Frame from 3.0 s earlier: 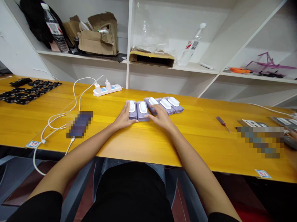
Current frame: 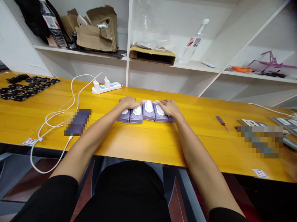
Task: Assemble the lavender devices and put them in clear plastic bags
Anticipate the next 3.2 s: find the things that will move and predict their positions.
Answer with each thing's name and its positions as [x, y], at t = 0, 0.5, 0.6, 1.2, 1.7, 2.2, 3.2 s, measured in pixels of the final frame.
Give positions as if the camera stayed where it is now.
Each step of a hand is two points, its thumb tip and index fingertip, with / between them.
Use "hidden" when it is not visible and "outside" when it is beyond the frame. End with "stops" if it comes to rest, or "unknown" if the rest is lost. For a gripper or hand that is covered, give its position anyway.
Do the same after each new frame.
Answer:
lavender device: [124, 114] [122, 108] stops
lavender device: [171, 115] [171, 116] [171, 116] [170, 115] [170, 116] [170, 115] [191, 120]
left hand: [146, 101]/[136, 104] [158, 100]/[150, 103] [158, 101]/[150, 104] [149, 122]/[145, 103] [145, 121]/[143, 102] [146, 120]/[143, 103] [146, 120]/[142, 105]
right hand: [157, 100]/[158, 103] [158, 100]/[159, 103] [158, 100]/[159, 102] [158, 101]/[159, 103] [158, 100]/[159, 102] [160, 99]/[161, 104] [184, 112]/[183, 110]

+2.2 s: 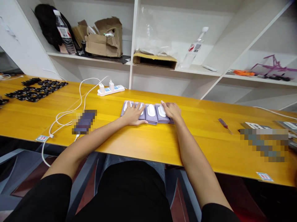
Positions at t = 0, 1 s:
lavender device: [171, 117] [193, 122]
right hand: [162, 102]/[162, 107] [186, 114]/[185, 112]

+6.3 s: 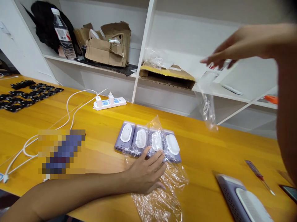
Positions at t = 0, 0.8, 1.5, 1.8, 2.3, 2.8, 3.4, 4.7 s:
clear plastic bag: [157, 182] [157, 193] hidden outside outside [184, 128] [138, 118] [134, 167]
clear plastic bag: [207, 106] [212, 145] [212, 145] [212, 145] [212, 145] [212, 145] [212, 145] [151, 130]
clear plastic bag: [154, 59] [171, 88] [165, 122] [123, 149] [115, 173] [106, 103] [98, 114] [75, 149]
left hand: [166, 188]/[165, 164] [166, 187]/[166, 163] [161, 157]/[158, 152] [121, 168]/[118, 167] [118, 216]/[119, 191] [97, 117]/[103, 104] [118, 115]/[117, 106] [139, 170]/[142, 128]
right hand: [212, 47]/[213, 63] [183, 111]/[181, 115] [175, 195]/[165, 183] [169, 196]/[179, 165] outside/[148, 185] [179, 141]/[170, 125] [155, 122]/[148, 115] [156, 157]/[150, 159]

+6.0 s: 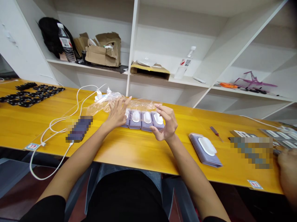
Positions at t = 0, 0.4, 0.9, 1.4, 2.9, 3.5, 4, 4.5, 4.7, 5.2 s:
lavender device: [158, 121] [158, 121] [158, 121] [158, 122] [162, 114] [167, 107] [163, 109] [168, 115] [164, 116] [152, 118]
white oval brush attachment: [159, 118] [159, 118] hidden hidden [166, 112] [163, 116] [135, 147] stops
clear plastic bag: [145, 106] [147, 105] [144, 106] [141, 105] [140, 106] [137, 106] [136, 107] [139, 107] stops
left hand: [122, 115]/[130, 97] [122, 115]/[130, 98] [121, 114]/[132, 98] [118, 108]/[122, 94] [130, 118]/[137, 103] [128, 119]/[138, 104] [131, 120]/[140, 107] [137, 122]/[139, 104] [141, 124]/[140, 105] [150, 134]/[150, 121]
right hand: [147, 130]/[155, 112] [149, 126]/[156, 110] [148, 114]/[148, 111] [150, 116]/[153, 104] [158, 117]/[169, 105] [166, 106]/[180, 94] [158, 109]/[183, 100] [162, 109]/[174, 103] unknown

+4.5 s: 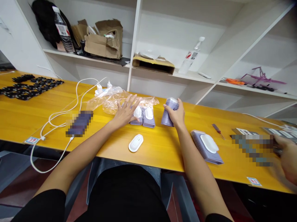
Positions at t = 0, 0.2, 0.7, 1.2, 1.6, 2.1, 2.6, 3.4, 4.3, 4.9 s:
lavender device: [170, 112] [167, 112] [154, 114] [124, 93] [118, 91] [127, 96] [142, 104] [144, 106] [144, 106] [148, 113]
white oval brush attachment: [135, 143] [135, 143] [135, 143] [135, 143] [134, 141] [134, 132] [152, 112] [149, 113] stops
clear plastic bag: [142, 102] [131, 101] stops
left hand: [138, 117]/[141, 99] [142, 120]/[142, 100] [152, 131]/[152, 117] [127, 98]/[125, 99] [122, 94]/[121, 96] [129, 99]/[127, 96] [141, 110]/[142, 97] [144, 116]/[143, 98] [145, 115]/[143, 98] [138, 105]/[151, 114]

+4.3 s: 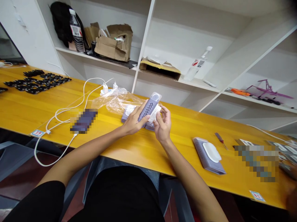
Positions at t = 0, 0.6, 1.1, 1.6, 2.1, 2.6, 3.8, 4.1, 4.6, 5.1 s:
lavender device: [149, 108] [152, 116] [155, 112] [152, 112] [151, 112] [173, 107] [164, 109] [160, 111] stops
white oval brush attachment: [155, 115] [154, 114] [155, 107] [152, 108] [154, 108] [175, 104] [164, 105] [159, 107] [160, 106] [158, 107]
clear plastic bag: [137, 102] [137, 102] [137, 102] [137, 102] [137, 102] [137, 102] [136, 105] [137, 105] [141, 106] [141, 107]
left hand: [149, 118]/[149, 100] [143, 106]/[156, 117] [142, 103]/[150, 108] [144, 108]/[144, 107] [147, 109]/[142, 107] [145, 126]/[147, 116] [139, 113]/[139, 118] [140, 114]/[140, 117] [144, 120]/[143, 103] [139, 123]/[137, 103]
right hand: [157, 113]/[160, 107] [167, 111]/[159, 111] [163, 111]/[161, 107] [158, 115]/[161, 105] [157, 113]/[159, 111] [178, 109]/[181, 107] [168, 110]/[171, 108] [163, 110]/[167, 110] [164, 109]/[168, 110] [161, 110]/[166, 110]

